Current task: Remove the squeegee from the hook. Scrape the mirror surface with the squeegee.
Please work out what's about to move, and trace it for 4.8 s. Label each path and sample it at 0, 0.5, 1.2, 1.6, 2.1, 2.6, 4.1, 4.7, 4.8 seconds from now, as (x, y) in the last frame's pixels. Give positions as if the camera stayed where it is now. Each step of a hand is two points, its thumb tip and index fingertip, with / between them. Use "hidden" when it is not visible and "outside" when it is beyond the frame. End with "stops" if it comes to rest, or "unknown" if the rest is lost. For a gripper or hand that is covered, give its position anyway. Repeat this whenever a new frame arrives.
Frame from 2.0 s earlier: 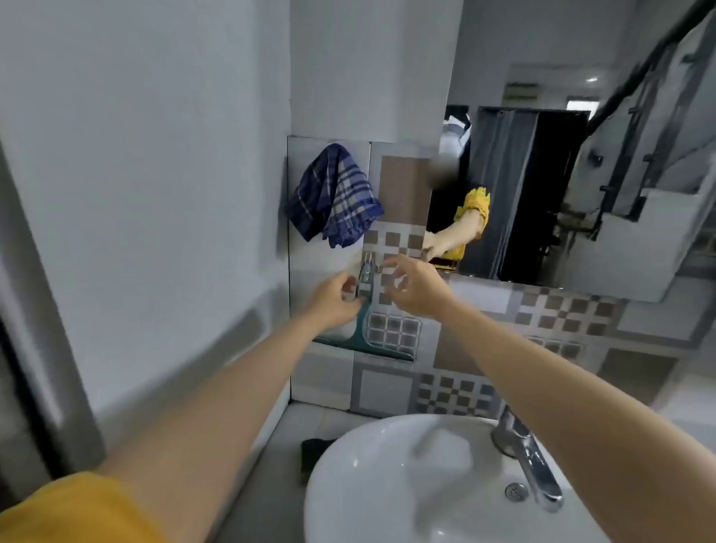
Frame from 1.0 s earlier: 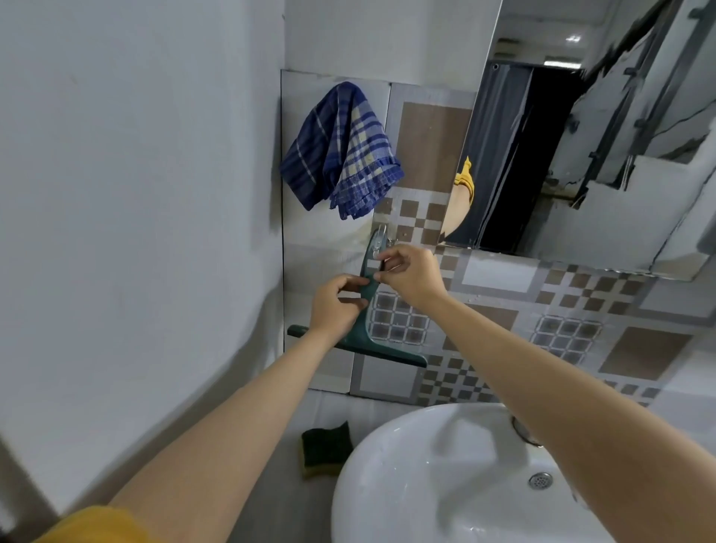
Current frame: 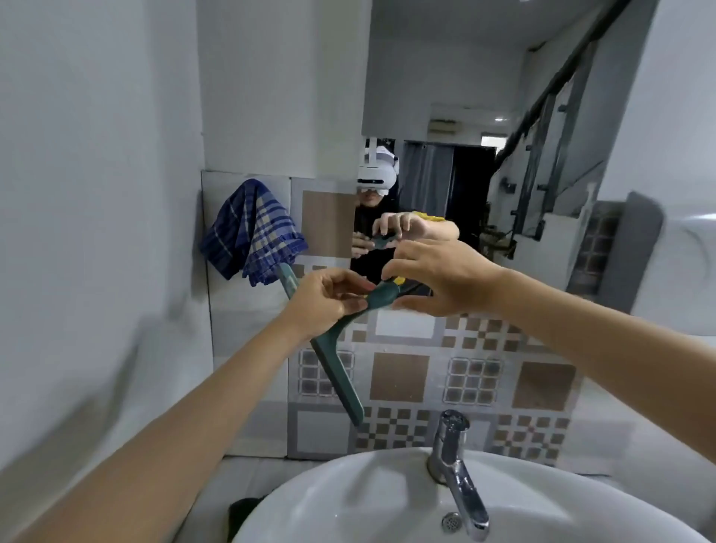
teal squeegee: (339, 327) (467, 159) outside outside outside outside (429, 32) (438, 52) (449, 50)
left hand: (363, 306)/(371, 291) (395, 210)/(391, 187) (371, 190)/(363, 117) (366, 192)/(362, 116) (361, 194)/(363, 116) (363, 199)/(363, 117) (362, 192)/(356, 117) (365, 192)/(358, 121) (365, 197)/(361, 129)
right hand: (393, 303)/(385, 278) (510, 167)/(503, 149) outside outside outside (690, 1)/outside (421, 60)/(429, 69) (447, 94)/(462, 86) (462, 93)/(475, 83)

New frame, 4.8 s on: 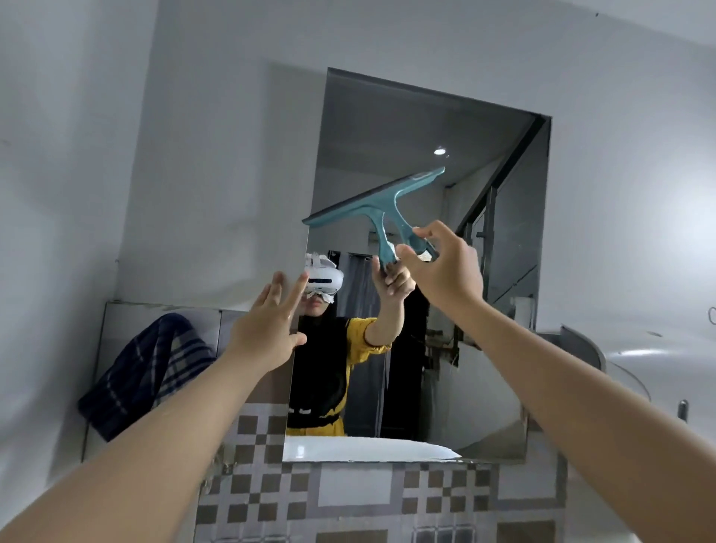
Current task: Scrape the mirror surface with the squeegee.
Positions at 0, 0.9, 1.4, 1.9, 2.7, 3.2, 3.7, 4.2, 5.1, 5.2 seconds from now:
teal squeegee: (390, 208) (490, 235) (528, 260) (512, 271) (361, 263) (333, 273) (372, 279) (404, 286) (513, 331) (511, 334)
left hand: (307, 331)/(304, 265) (296, 353)/(306, 283) (303, 351)/(312, 281) (298, 353)/(298, 286) (306, 353)/(297, 293) (301, 389)/(294, 320) (301, 407)/(295, 334) (301, 400)/(294, 330) stops
right hand: (404, 241)/(416, 232) (519, 268)/(522, 254) (546, 296)/(555, 285) (508, 301)/(519, 302) (342, 271)/(357, 285) (330, 314)/(348, 308) (390, 320)/(404, 307) (429, 329)/(440, 312) (526, 374)/(539, 369) (519, 374)/(532, 374)

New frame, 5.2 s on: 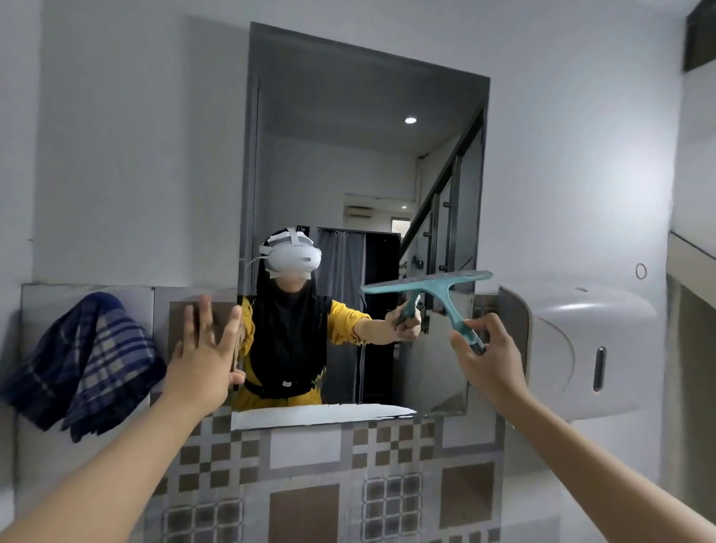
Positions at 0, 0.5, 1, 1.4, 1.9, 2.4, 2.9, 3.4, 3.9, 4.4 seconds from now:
teal squeegee: (444, 296) (395, 307) (304, 306) (270, 317) (304, 314) (346, 319) (387, 331) (448, 355) (421, 352) (372, 349)
left hand: (245, 374)/(231, 300) (246, 372)/(231, 301) (247, 376)/(233, 306) (242, 436)/(233, 359) (243, 434)/(231, 359) (240, 424)/(229, 353) (190, 429)/(170, 354) (242, 423)/(229, 352) (239, 426)/(229, 353) (239, 419)/(226, 353)
right hand: (450, 333)/(463, 331) (386, 323)/(395, 333) (274, 324)/(286, 336) (253, 365)/(271, 366) (318, 365)/(335, 347) (369, 365)/(380, 344) (415, 381)/(425, 361) (459, 404)/(473, 398) (416, 383)/(425, 389) (364, 375)/(372, 386)

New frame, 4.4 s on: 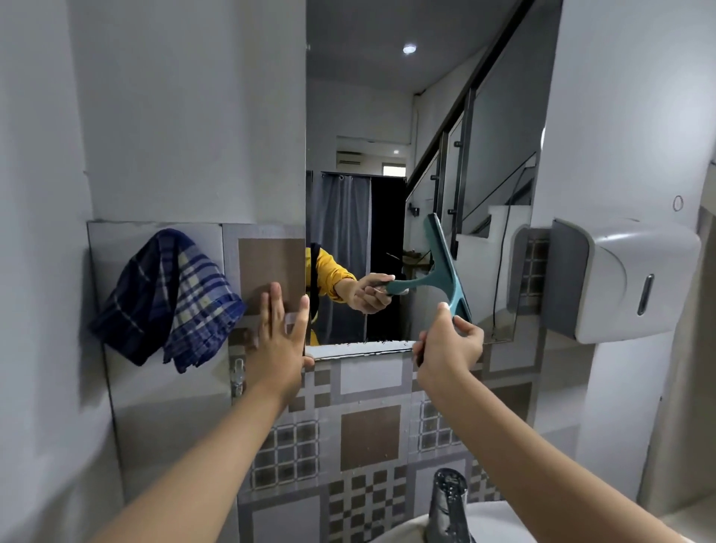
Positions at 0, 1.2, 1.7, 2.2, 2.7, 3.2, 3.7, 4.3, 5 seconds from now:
teal squeegee: (446, 280) (404, 297) (440, 308) (489, 327) (486, 339) (466, 336) (409, 352) (375, 371) (373, 402)
left hand: (311, 351)/(299, 289) (301, 365)/(297, 321) (302, 364)/(297, 321) (308, 360)/(296, 322) (302, 365)/(298, 321) (298, 367)/(298, 322) (276, 372)/(285, 322) (271, 379)/(281, 323) (288, 360)/(280, 316)
right hand: (442, 304)/(447, 315) (415, 351)/(429, 338) (464, 358)/(472, 340) (501, 378)/(512, 369) (486, 380)/(495, 387) (467, 374)/(472, 379) (396, 388)/(403, 394) (364, 422)/(375, 430) (381, 441)/(394, 437)

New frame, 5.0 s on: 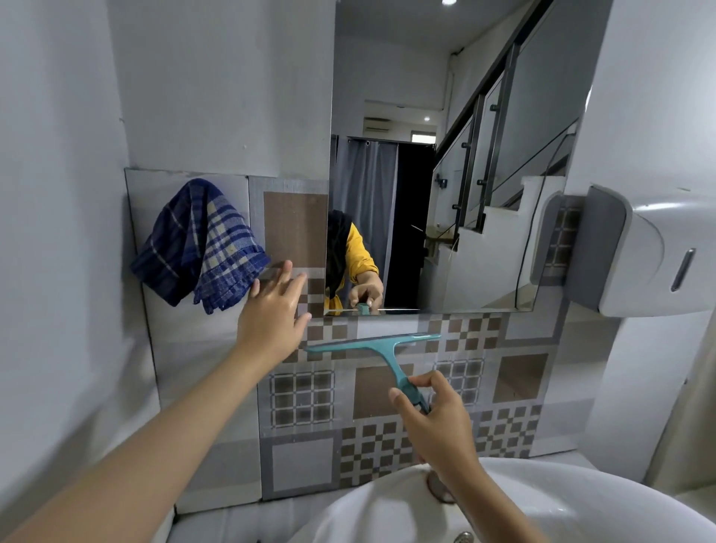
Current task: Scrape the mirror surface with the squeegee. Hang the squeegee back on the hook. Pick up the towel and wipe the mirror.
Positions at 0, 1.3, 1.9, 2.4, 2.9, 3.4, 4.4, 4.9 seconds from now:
teal squeegee: (387, 353) (261, 420) (264, 431) (268, 401) stops
blue plaid towel: (200, 245) (200, 245) (200, 245) (200, 245) (210, 249) (217, 268) (455, 281) (559, 258)
left hand: (308, 312)/(302, 270) (261, 396)/(255, 376) (258, 410)/(256, 394) (198, 285)/(186, 267) (198, 251)/(183, 228) (161, 232)/(133, 198) (438, 199)/(447, 185) (531, 178)/(558, 184)
right hand: (392, 390)/(405, 387) (265, 319)/(272, 296) (264, 336)/(270, 319) (235, 212)/(238, 196) (197, 195)/(192, 172) (203, 208)/(188, 182) (511, 207)/(524, 184) outside/(636, 194)

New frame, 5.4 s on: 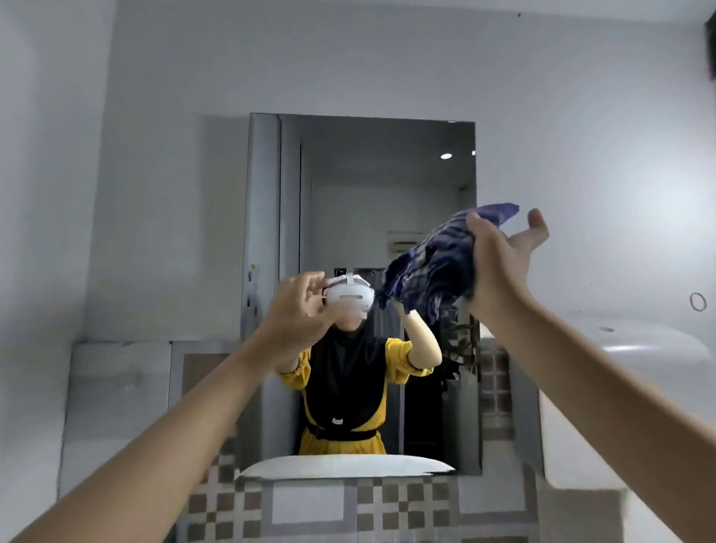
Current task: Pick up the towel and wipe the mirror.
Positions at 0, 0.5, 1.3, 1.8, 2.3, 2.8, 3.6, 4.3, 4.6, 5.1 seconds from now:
blue plaid towel: (441, 262) (461, 159) (284, 144) (307, 178) (447, 196) (441, 246) (294, 213) (359, 243) (426, 238) (433, 292)
left hand: (347, 301)/(326, 274) (271, 353)/(250, 253) (263, 352)/(249, 256) (258, 354)/(249, 258) (262, 351)/(252, 262) (263, 352)/(253, 258) (251, 373)/(239, 302) (253, 374)/(242, 300) (252, 374)/(241, 299) (255, 373)/(241, 311)
right hand: (473, 220)/(527, 208) (431, 145)/(441, 125) (240, 148)/(243, 122) (279, 194)/(272, 172) (415, 202)/(419, 176) (400, 231)/(420, 209) (254, 229)/(254, 200) (330, 278)/(320, 253) (396, 264)/(395, 235) (391, 275)/(415, 255)

